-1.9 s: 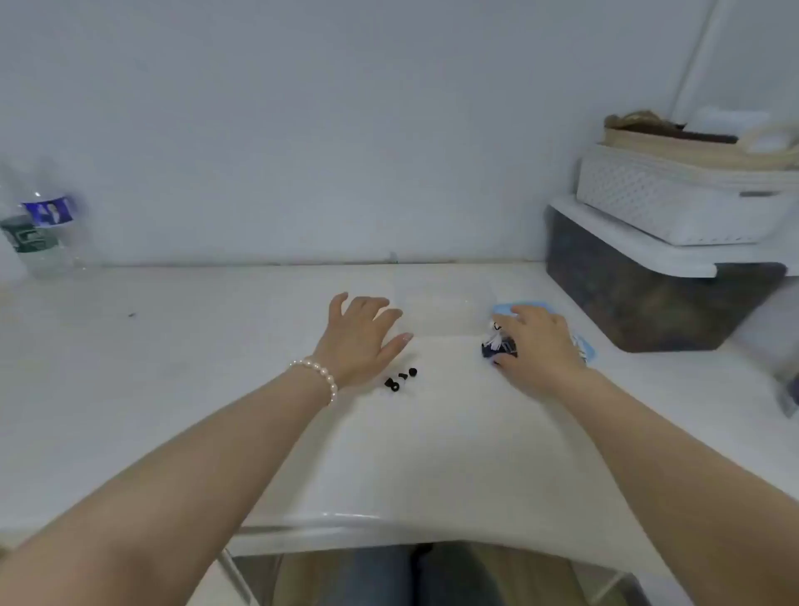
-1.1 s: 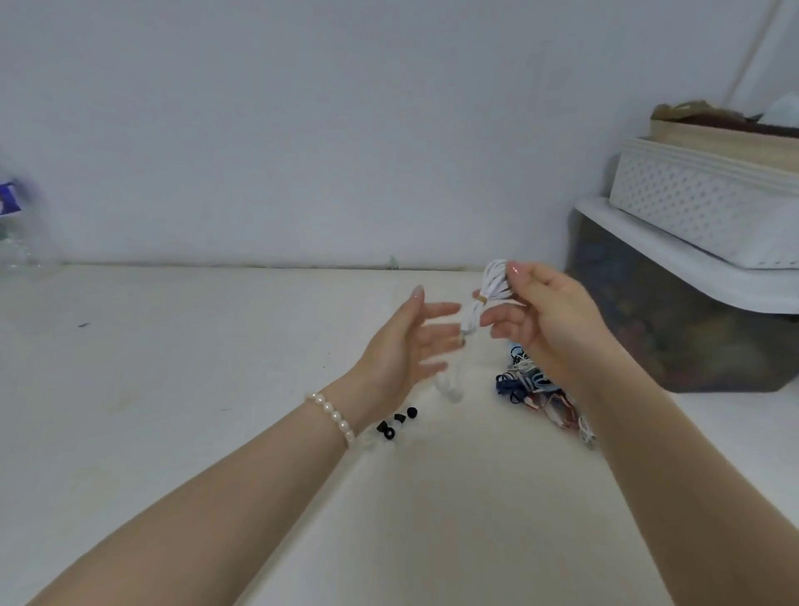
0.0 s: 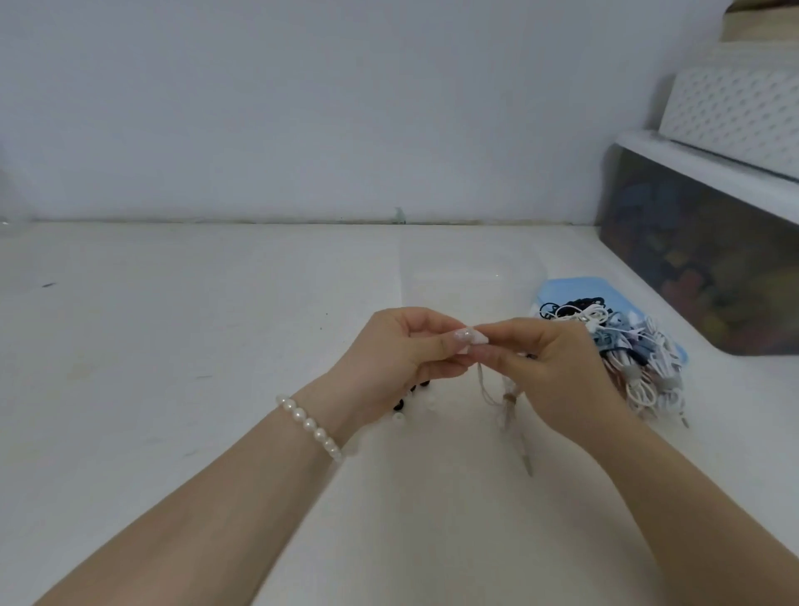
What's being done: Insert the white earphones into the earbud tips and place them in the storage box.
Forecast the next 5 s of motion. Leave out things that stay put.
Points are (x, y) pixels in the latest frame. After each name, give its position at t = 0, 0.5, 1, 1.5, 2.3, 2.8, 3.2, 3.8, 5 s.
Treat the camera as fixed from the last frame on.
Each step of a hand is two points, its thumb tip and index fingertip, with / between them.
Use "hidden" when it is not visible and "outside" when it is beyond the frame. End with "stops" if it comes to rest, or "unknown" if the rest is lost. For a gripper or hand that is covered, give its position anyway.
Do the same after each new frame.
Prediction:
white earphones with tan tie: (507, 399) (516, 363) (516, 381) (514, 388) (511, 399) (512, 401) (512, 402) (513, 400) (507, 405)
translucent white earbud tip: hidden hidden hidden (410, 350) (460, 336) (463, 338) (466, 344) (470, 342) (478, 338)
left hand: (473, 338)/(476, 339) (431, 323)/(443, 306) (392, 332)/(394, 330) (409, 346)/(413, 342) (452, 338)/(458, 327) (457, 339)/(463, 339) (462, 341)/(471, 341) (461, 344)/(469, 341) (469, 349)/(475, 331)
right hand: (467, 349)/(461, 334) (539, 302)/(512, 304) (471, 334)/(471, 348) (461, 343)/(459, 343) (480, 338)/(475, 328) (473, 336)/(465, 335) (469, 343)/(460, 345) (474, 341)/(466, 343) (479, 338)/(482, 352)

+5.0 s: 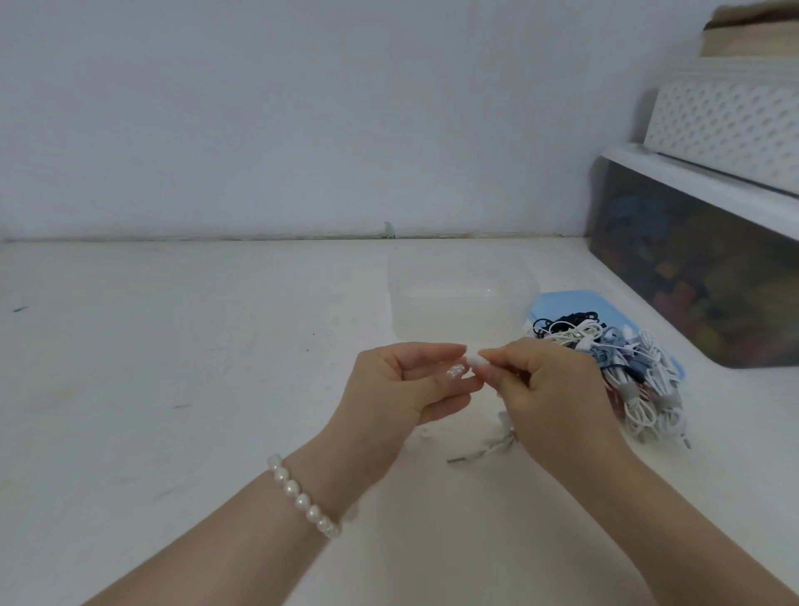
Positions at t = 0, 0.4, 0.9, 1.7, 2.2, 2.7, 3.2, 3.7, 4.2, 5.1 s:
white earphones with tan tie: (503, 431) (514, 417) (516, 439) (510, 454) (515, 462) (514, 444) (505, 441) (505, 440) (507, 438) (507, 433)
translucent white earbud tip: (471, 360) (467, 360) (496, 367) hidden hidden hidden hidden hidden hidden hidden
translucent white earbud tip: hidden hidden (423, 435) (423, 435) (429, 433) (475, 385) (470, 369) (469, 371) (472, 369) (480, 364)
left hand: (462, 372)/(468, 353) (460, 362)/(467, 358) (454, 352)/(454, 363) (432, 404)/(431, 396) (436, 424)/(436, 420) (468, 386)/(476, 376) (460, 376)/(469, 371) (461, 379)/(475, 371) (464, 378)/(483, 370) (469, 371)/(474, 371)
right hand: (472, 359)/(476, 374) (482, 361)/(458, 358) (498, 367)/(493, 370) (508, 398)/(478, 414) (483, 402)/(471, 396) (492, 380)/(478, 323) (481, 371)/(477, 335) (476, 367)/(479, 344) (474, 361)/(487, 353) (498, 368)/(501, 354)

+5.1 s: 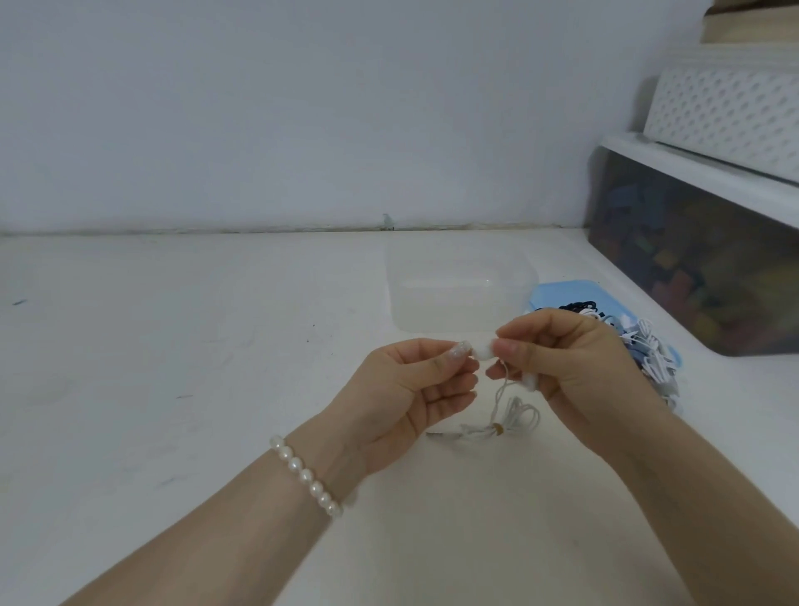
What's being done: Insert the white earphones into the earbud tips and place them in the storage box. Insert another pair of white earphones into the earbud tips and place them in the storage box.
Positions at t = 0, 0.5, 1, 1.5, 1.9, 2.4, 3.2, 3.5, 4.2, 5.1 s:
white earphones with tan tie: (506, 419) (510, 416) (538, 393) (481, 354) (482, 235) (406, 277) (405, 305) stops
white earphones with grey strap: (665, 391) (665, 391) (665, 391) (665, 391) (665, 391) (665, 391) (665, 391) (665, 391) (667, 385) (544, 278)
translucent white earbud tip: (479, 351) (481, 354) (527, 300) hidden hidden hidden hidden hidden hidden hidden
left hand: (468, 359)/(474, 359) (475, 362)/(482, 365) (538, 427)/(516, 356) (486, 362)/(476, 360) (394, 294)/(398, 303) (378, 321)/(384, 326) (398, 339)/(401, 348) (430, 359)/(430, 365) (434, 362)/(433, 370) (408, 268)/(428, 266)
right hand: (498, 355)/(501, 341) (493, 357)/(492, 350) (553, 304)/(549, 299) (491, 320)/(455, 338) (464, 231)/(470, 228) (385, 246)/(418, 243) (487, 281)/(472, 256) (584, 363)/(573, 336) (634, 345)/(658, 332) (533, 268)/(513, 225)

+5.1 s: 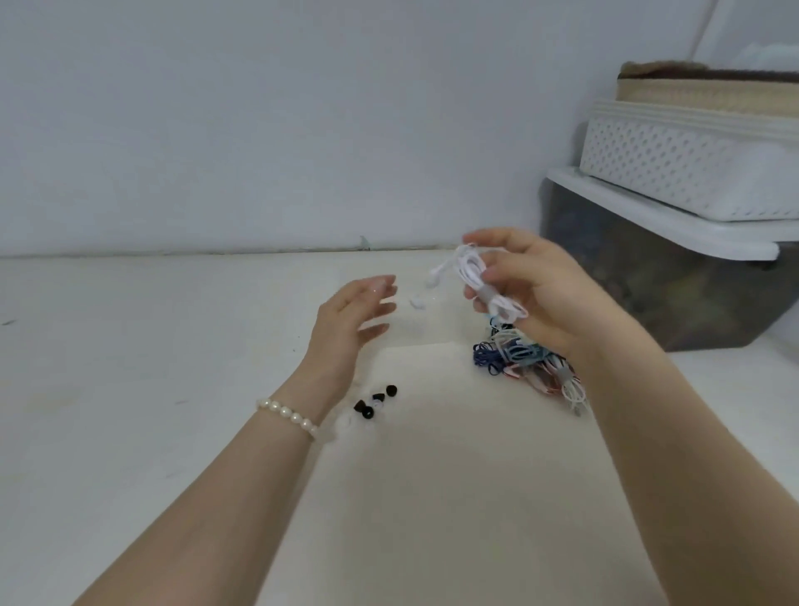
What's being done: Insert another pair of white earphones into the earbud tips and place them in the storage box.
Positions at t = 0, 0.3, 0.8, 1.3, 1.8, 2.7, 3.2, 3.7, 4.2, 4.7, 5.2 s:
white earphones with grey strap: (487, 287) (446, 337) (476, 396) (473, 425) (476, 423) (473, 428) (466, 424) (461, 404) stops
translucent white earbud tip: hidden hidden hidden hidden hidden (363, 383) (405, 345) (433, 348) stops
left hand: (382, 283)/(399, 281) (414, 316)/(438, 332) (415, 353)/(426, 341) (428, 377)/(426, 361) (346, 366)/(347, 362) (368, 378)/(354, 376) (404, 348)/(401, 331) (422, 358)/(434, 351) (423, 359)/(436, 357) (424, 355)/(440, 355) (425, 354)/(443, 352)
right hand: (482, 280)/(465, 247) (458, 346)/(427, 311) (451, 394)/(460, 369) (426, 355)/(434, 351) (450, 326)/(448, 347) (442, 338)/(444, 358) (450, 332)/(449, 354) (445, 335)/(444, 352) (436, 336)/(442, 353) (431, 340)/(440, 355) (436, 336)/(442, 353)

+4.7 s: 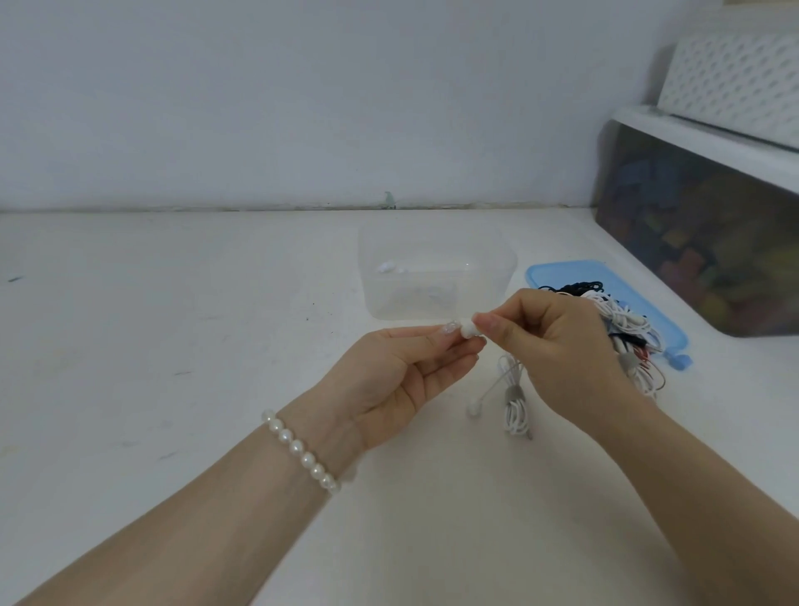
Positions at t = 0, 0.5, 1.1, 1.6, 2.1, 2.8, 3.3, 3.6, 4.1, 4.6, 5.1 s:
white earphones with grey strap: (513, 394) (514, 394) (511, 392) (503, 400) (499, 398) (512, 396) (520, 391) (520, 381) (519, 380) (520, 389) (475, 317)
translucent white earbud tip: (468, 329) (474, 325) (500, 289) hidden hidden hidden hidden hidden hidden hidden hidden
translucent white earbud tip: (390, 413) (390, 413) (390, 413) (390, 413) (390, 413) (394, 415) (438, 329) (447, 310) (458, 322) (461, 327) (470, 316)
left hand: (460, 333)/(478, 333) (462, 332)/(484, 330) (500, 411)/(487, 367) (479, 372)/(472, 363) (456, 321)/(453, 336) (397, 422)/(409, 407) (436, 340)/(430, 327) (443, 320)/(452, 312) (453, 329)/(465, 326) (454, 331)/(471, 326) (456, 326)/(479, 320)
right hand: (469, 315)/(479, 334) (475, 309)/(482, 331) (519, 276)/(494, 300) (476, 346)/(478, 340) (459, 347)/(449, 329) (470, 329)/(463, 328) (479, 315)/(473, 313) (485, 305)/(473, 293) (468, 323)/(463, 316) (467, 321)/(461, 319) (475, 311)/(471, 304)

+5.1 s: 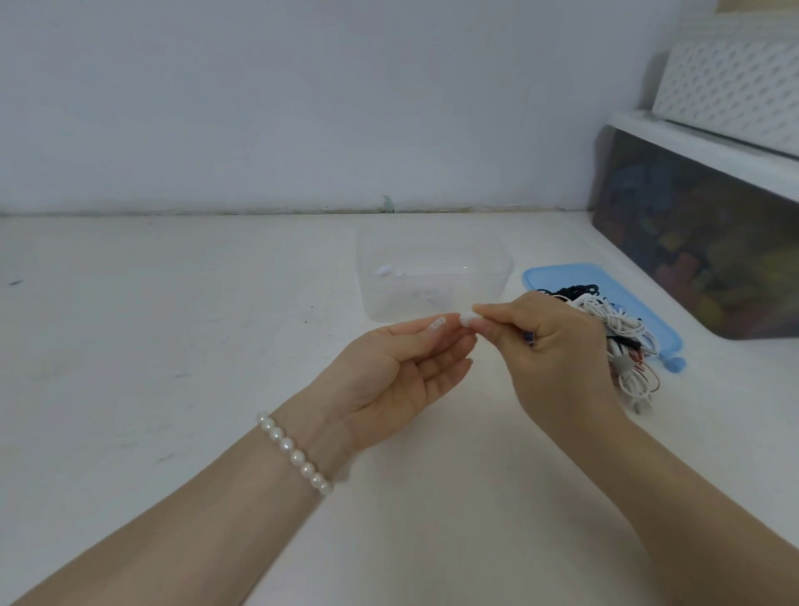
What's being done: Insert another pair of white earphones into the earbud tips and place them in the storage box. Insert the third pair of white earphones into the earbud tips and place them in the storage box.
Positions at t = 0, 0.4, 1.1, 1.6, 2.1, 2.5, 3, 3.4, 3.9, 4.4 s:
white earphones with grey strap: (469, 320) (531, 372) (459, 295) (418, 251) (402, 274) (416, 285) stops
white earphones with wrapped cord: hidden hidden hidden hidden hidden (574, 311) (587, 315) (580, 259) (468, 298) (469, 347)
translucent white earbud tip: (466, 319) (492, 292) (450, 229) hidden hidden hidden hidden hidden hidden hidden
left hand: (451, 329)/(474, 323) (406, 306)/(416, 301) (459, 320)/(451, 309) (401, 273)/(425, 257) (382, 300)/(385, 306) (411, 334)/(411, 334) (430, 359)/(429, 356) (434, 341)/(437, 338) (426, 281)/(466, 299) (467, 361)/(456, 307)
right hand: (470, 314)/(466, 307) (511, 297)/(488, 286) (470, 239)/(466, 225) (453, 250)/(458, 229) (408, 258)/(413, 246) (480, 218)/(479, 226) (559, 313)/(568, 288) (581, 264)/(580, 248) (472, 273)/(451, 254) (461, 321)/(446, 315)

